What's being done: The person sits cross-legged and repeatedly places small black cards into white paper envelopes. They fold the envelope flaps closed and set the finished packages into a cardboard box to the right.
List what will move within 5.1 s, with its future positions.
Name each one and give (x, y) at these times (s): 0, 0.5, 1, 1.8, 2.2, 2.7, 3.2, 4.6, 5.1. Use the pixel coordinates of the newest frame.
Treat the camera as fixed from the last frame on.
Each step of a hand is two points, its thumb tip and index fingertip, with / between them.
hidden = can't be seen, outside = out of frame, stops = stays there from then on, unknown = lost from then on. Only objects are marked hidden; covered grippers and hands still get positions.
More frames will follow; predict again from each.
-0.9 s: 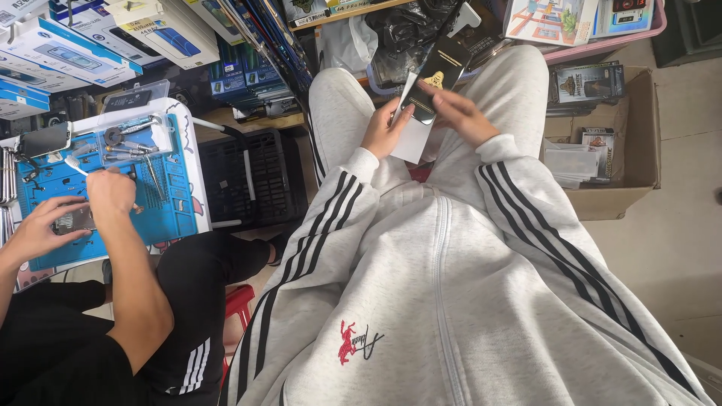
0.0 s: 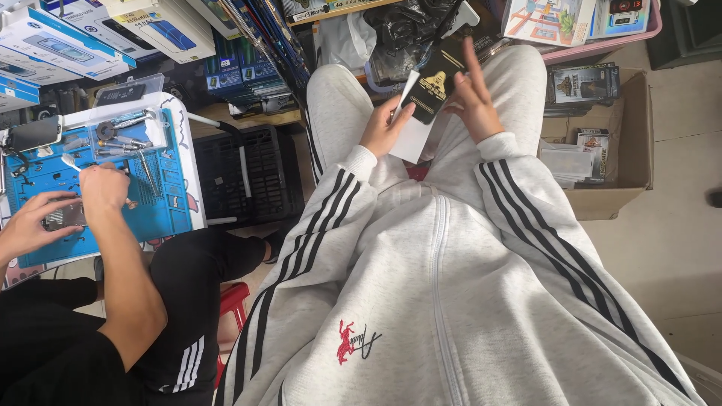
black card with gold logo: (434, 82) (427, 73) (433, 81) (423, 72) (430, 74) (433, 81) (474, 53) stops
left hand: (412, 105)/(418, 102) (405, 100)/(409, 100) (412, 102)/(416, 105) (402, 101)/(405, 99) (408, 102)/(414, 101) (410, 100)/(414, 100) (411, 104)/(407, 111) (413, 106)/(401, 118) (412, 105)/(410, 109)
right hand: (453, 77)/(462, 42) (438, 91)/(422, 81) (424, 108)/(415, 83) (420, 114)/(409, 93) (454, 78)/(479, 40) (441, 90)/(440, 87) (472, 70)/(479, 60) (471, 71)/(483, 81) (470, 71)/(476, 67)

